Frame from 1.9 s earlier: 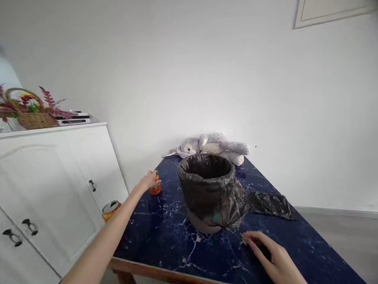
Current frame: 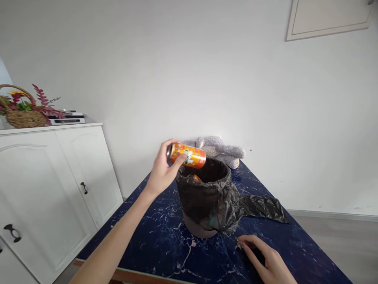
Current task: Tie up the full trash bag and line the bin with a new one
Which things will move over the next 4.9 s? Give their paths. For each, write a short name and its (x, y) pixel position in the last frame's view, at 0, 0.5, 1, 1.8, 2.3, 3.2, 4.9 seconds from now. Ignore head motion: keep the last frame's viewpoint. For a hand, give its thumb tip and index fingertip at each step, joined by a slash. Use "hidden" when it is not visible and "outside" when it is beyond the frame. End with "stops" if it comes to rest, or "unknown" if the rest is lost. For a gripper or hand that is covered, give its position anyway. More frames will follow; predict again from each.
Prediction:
orange soda can: (187, 155) (206, 176) stops
full black trash bag: (207, 197) (207, 197) (207, 197) (207, 197) (206, 197) (210, 189) (209, 212)
left hand: (185, 154)/(180, 142) (175, 164)/(180, 156) (174, 188)/(178, 196) (182, 199)/(184, 211) (174, 185)/(179, 196) (174, 167)/(172, 166) (140, 215)/(140, 197)
right hand: (242, 244)/(237, 242) (242, 243)/(238, 241) (241, 242)/(238, 242) (242, 243)/(238, 241) (241, 242)/(237, 242) (240, 176)/(241, 167) (289, 224)/(274, 201)

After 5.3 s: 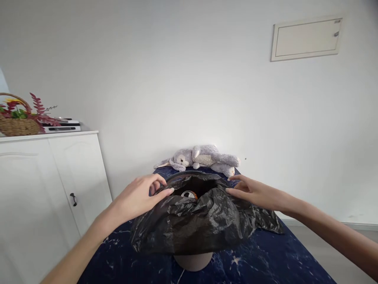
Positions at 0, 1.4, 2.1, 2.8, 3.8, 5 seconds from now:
full black trash bag: (201, 216) (207, 212) (194, 183) (190, 182) (189, 182) (184, 182)
left hand: (171, 196)/(164, 189) (171, 205)/(171, 175) (147, 173)/(158, 176) (170, 152)/(169, 169) (186, 173)/(191, 169) (181, 158)/(183, 162)

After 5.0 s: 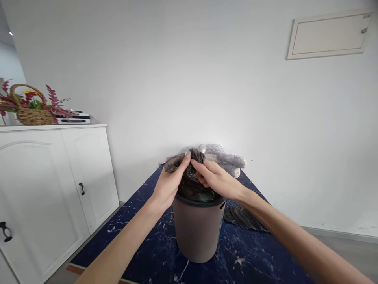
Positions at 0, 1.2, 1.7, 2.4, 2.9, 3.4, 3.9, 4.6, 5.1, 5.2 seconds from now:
full black trash bag: (194, 178) (201, 182) (193, 177) (199, 187) (198, 185) (196, 186) (194, 187) (196, 193) (189, 190) (187, 191)
left hand: (192, 153)/(194, 157) (200, 174)/(217, 180) (200, 185)/(177, 162) (195, 175)/(198, 180) (189, 178)/(195, 177) (195, 165)/(195, 181) (194, 163)/(193, 171) (182, 166)/(178, 174) (178, 164)/(177, 170) (166, 164)/(171, 167)

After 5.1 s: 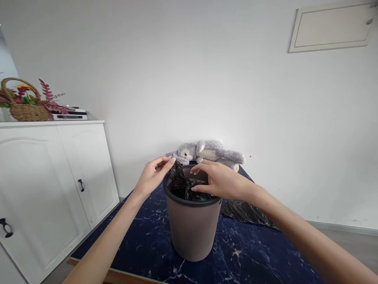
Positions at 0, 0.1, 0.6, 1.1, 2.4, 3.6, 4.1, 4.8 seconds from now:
full black trash bag: (187, 186) (185, 187) (195, 174) (243, 126) (237, 182) stops
brown plastic trash bin: (193, 219) (193, 219) (193, 219) (193, 219) (193, 219) (194, 210) (194, 196) (194, 196)
left hand: (176, 160)/(175, 166) (164, 160)/(169, 163) (153, 195)/(151, 200) (157, 205)/(156, 208) (157, 205)/(156, 208) (161, 210)/(160, 213) (174, 236)/(175, 232) (178, 255)/(183, 250)
right hand: (194, 188)/(192, 175) (193, 189)/(190, 184) (197, 148)/(196, 153) (264, 99)/(262, 105) (250, 169)/(254, 167) (207, 236)/(220, 219) (219, 228)/(221, 218) (250, 239)/(249, 228)

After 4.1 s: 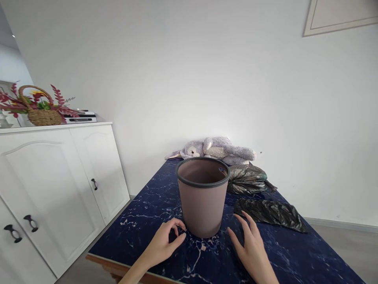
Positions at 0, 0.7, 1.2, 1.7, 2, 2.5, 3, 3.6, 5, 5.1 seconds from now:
new black trash bag: (270, 214) (270, 214) (270, 214) (270, 214) (270, 214) (270, 214) (270, 214) (276, 214) (263, 212) (262, 208)
left hand: (185, 234)/(186, 230) (191, 253)/(195, 248) (188, 245)/(192, 245) (187, 239)/(191, 243) (187, 240)/(191, 244) (190, 236)/(193, 241) (191, 233)/(193, 238) (190, 233)/(193, 238) stops
right hand: (231, 226)/(232, 215) (265, 238)/(262, 226) (269, 237)/(265, 225) (263, 237)/(260, 223) (266, 237)/(265, 221) (263, 236)/(263, 228) (261, 233)/(262, 217) (265, 230)/(273, 211) (314, 233)/(285, 202) (313, 230)/(287, 203)

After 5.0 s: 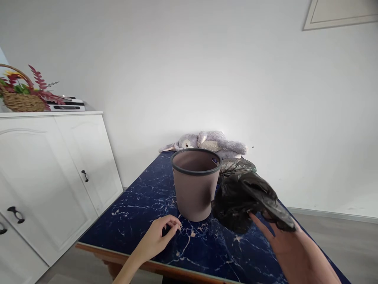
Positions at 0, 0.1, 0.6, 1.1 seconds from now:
new black trash bag: (248, 200) (248, 197) (238, 203) (227, 203)
left hand: (179, 225)/(182, 228) (179, 225)/(182, 228) (185, 216)/(190, 216) (195, 200)/(192, 214)
right hand: (292, 220)/(269, 193) (291, 217)/(271, 193) (288, 230)/(262, 209) (273, 222)/(253, 209)

